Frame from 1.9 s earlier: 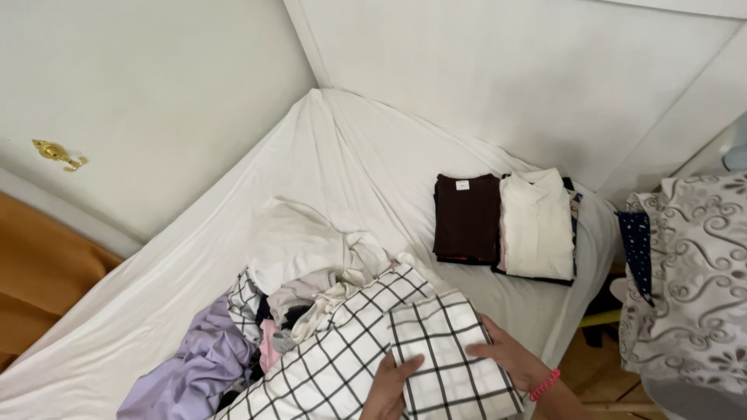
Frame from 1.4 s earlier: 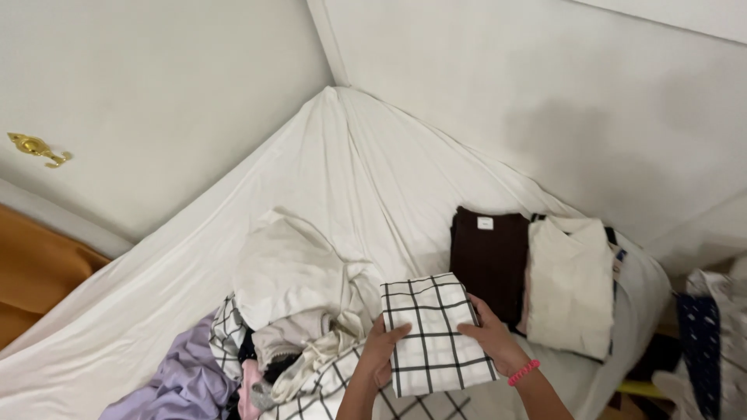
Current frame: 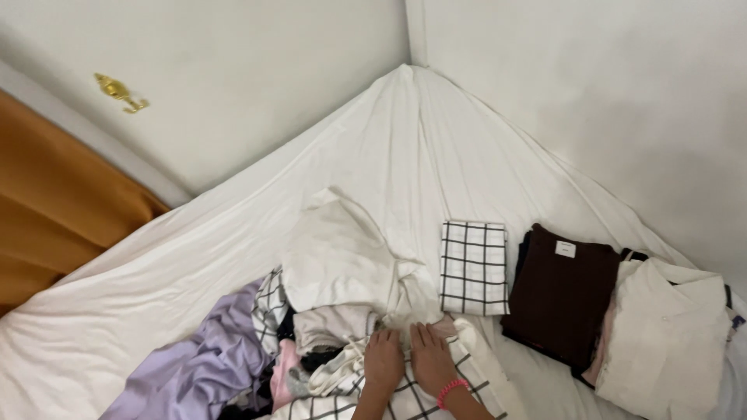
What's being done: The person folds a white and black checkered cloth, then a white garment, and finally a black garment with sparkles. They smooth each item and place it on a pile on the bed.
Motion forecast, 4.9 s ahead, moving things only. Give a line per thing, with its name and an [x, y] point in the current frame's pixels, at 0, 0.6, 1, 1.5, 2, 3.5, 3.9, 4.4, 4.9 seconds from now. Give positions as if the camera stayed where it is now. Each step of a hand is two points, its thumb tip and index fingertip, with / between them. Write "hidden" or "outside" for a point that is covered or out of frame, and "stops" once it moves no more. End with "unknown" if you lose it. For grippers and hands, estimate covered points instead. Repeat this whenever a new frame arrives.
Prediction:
white garment: [350, 364] [375, 391] outside outside outside outside outside outside outside
left hand: [399, 351]/[397, 333] [379, 391]/[361, 376] [365, 388]/[358, 367] outside outside outside [268, 405]/[276, 381] outside outside
right hand: [415, 351]/[414, 325] [427, 393]/[435, 382] [427, 410]/[428, 386] outside/[465, 371] [543, 418]/[550, 392] outside outside outside outside

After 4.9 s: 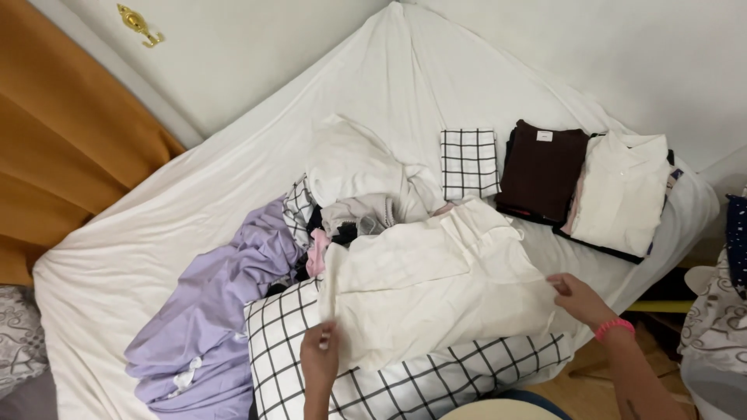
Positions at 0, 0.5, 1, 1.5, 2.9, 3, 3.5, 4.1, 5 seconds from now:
white garment: [434, 292] [438, 287] [417, 202] [376, 48] [441, 288] [444, 290] [457, 274] [442, 277] [442, 274]
left hand: [339, 333]/[334, 325] [350, 299]/[341, 293] [282, 164]/[271, 159] outside [352, 360]/[353, 359] [354, 357]/[354, 358] [336, 299]/[338, 291] [352, 299]/[349, 299] [329, 295]/[331, 300]
right hand: [552, 299]/[548, 279] [538, 262]/[539, 259] [560, 101]/[564, 91] outside [559, 315]/[555, 320] [545, 325]/[542, 330] [586, 258]/[571, 240] [532, 294]/[553, 297] [557, 271]/[556, 276]

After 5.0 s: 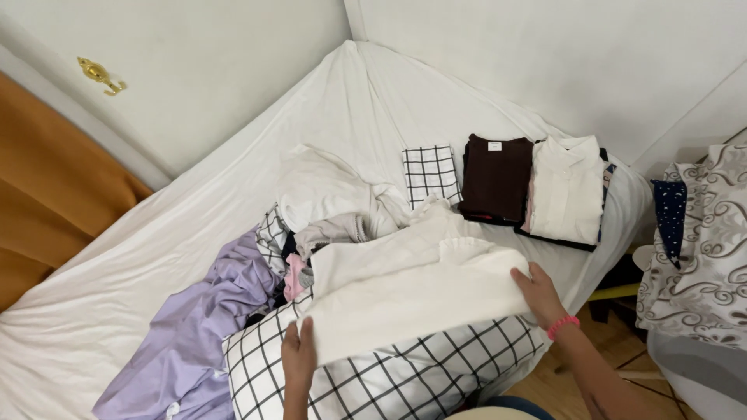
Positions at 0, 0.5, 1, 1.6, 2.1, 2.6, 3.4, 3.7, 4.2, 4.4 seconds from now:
white garment: [414, 286] [422, 319] [430, 317] [423, 306] [423, 308] [416, 306] [415, 311] [415, 312] stops
left hand: [308, 321]/[312, 326] [323, 383]/[318, 390] [422, 295]/[420, 295] [462, 266]/[454, 266] [475, 316]/[464, 310] [437, 336]/[426, 310] [343, 382]/[332, 385] [347, 387]/[338, 385] [337, 393]/[325, 401] [336, 390]/[316, 397]
right hand: [516, 270]/[517, 275] [534, 316]/[544, 320] [516, 267]/[513, 271] [501, 239]/[502, 242] [532, 291]/[534, 291] [500, 322]/[519, 297] [486, 295]/[499, 280] [494, 295]/[505, 291] [497, 285]/[500, 278] [496, 292]/[506, 278]

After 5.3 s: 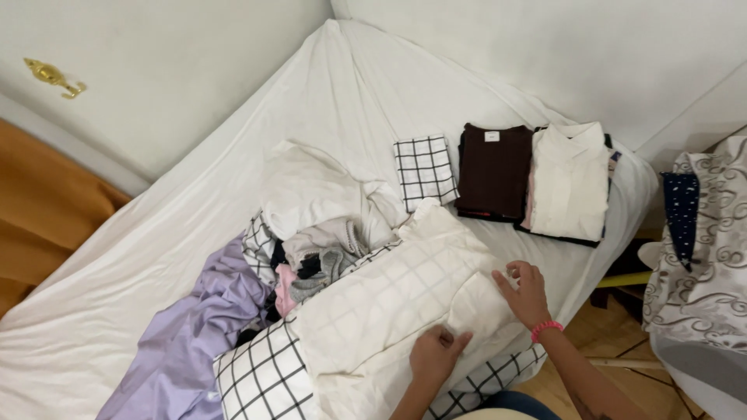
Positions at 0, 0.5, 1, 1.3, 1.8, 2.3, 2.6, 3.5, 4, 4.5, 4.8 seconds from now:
white garment: [406, 317] [407, 313] [424, 315] [412, 316] [416, 313] [414, 315] [415, 318] [414, 315] [414, 315] [419, 309] [416, 306]
left hand: [465, 336]/[449, 347] [433, 280]/[433, 286] [439, 280]/[429, 265] [491, 364]/[486, 343] [460, 325]/[457, 324] [368, 385]/[350, 370] [342, 393]/[329, 383] [422, 338]/[403, 313] [319, 325]/[293, 327] [407, 268]/[395, 261] [408, 271]/[392, 267]
right hand: [494, 276]/[508, 269] [482, 241]/[484, 241] [494, 236]/[491, 234] [536, 305]/[536, 309] [502, 276]/[502, 273] [487, 301]/[495, 281] [506, 296]/[500, 279] [438, 318]/[438, 283] [456, 248]/[465, 231] [442, 236]/[450, 234] [441, 226]/[444, 227]

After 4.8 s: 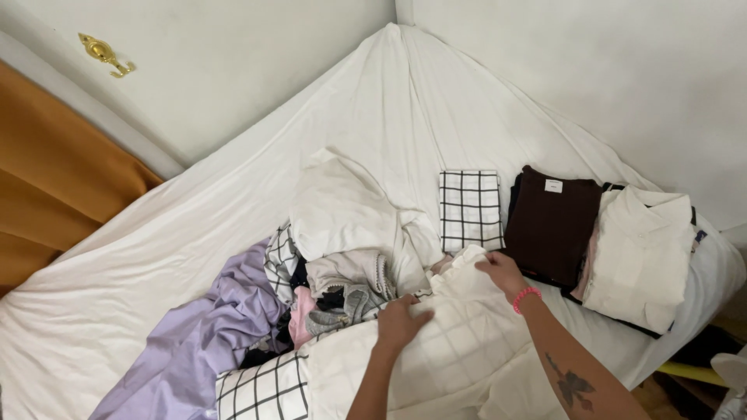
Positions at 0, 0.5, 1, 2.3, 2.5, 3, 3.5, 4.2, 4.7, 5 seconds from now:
white garment: [434, 356] [457, 372] [463, 403] [424, 402] [420, 397] [416, 380] stops
left hand: [432, 315]/[415, 305] [374, 352]/[368, 339] outside/[354, 414] [322, 402]/[316, 397] [311, 388]/[295, 373] [472, 340]/[456, 330] [470, 338]/[452, 326] [421, 380]/[405, 362] [410, 389]/[394, 370] [408, 390]/[392, 369]
right hand: [476, 265]/[478, 265] [509, 270]/[500, 261] [565, 334]/[546, 321] [494, 339]/[485, 324] [488, 314]/[484, 292] [522, 322]/[540, 316] [532, 362]/[545, 314] [545, 335]/[563, 313] [546, 340]/[536, 323] [556, 347]/[554, 340]

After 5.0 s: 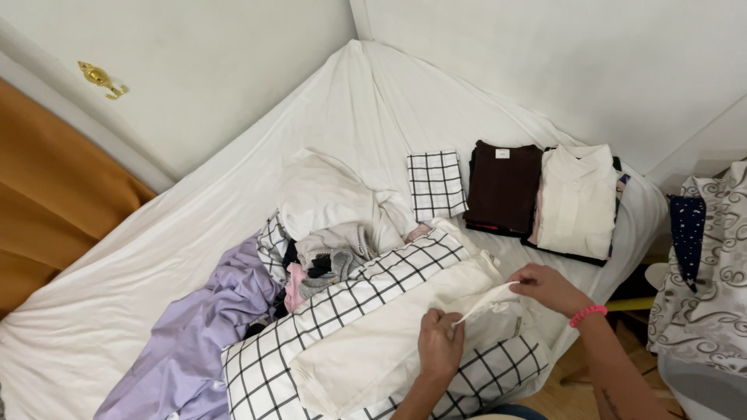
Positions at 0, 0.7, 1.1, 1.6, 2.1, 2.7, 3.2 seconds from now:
left hand: [393, 348]/[378, 334] [430, 299]/[413, 285] [420, 309]/[405, 295] [336, 332]/[323, 327] [386, 396]/[359, 366] [314, 383]/[319, 371] [314, 357]/[298, 369]
right hand: [512, 289]/[511, 286] [480, 273]/[487, 272] [470, 272]/[487, 264] [465, 272]/[478, 254] [415, 341]/[414, 332] [418, 341]/[414, 334] [440, 276]/[433, 269]

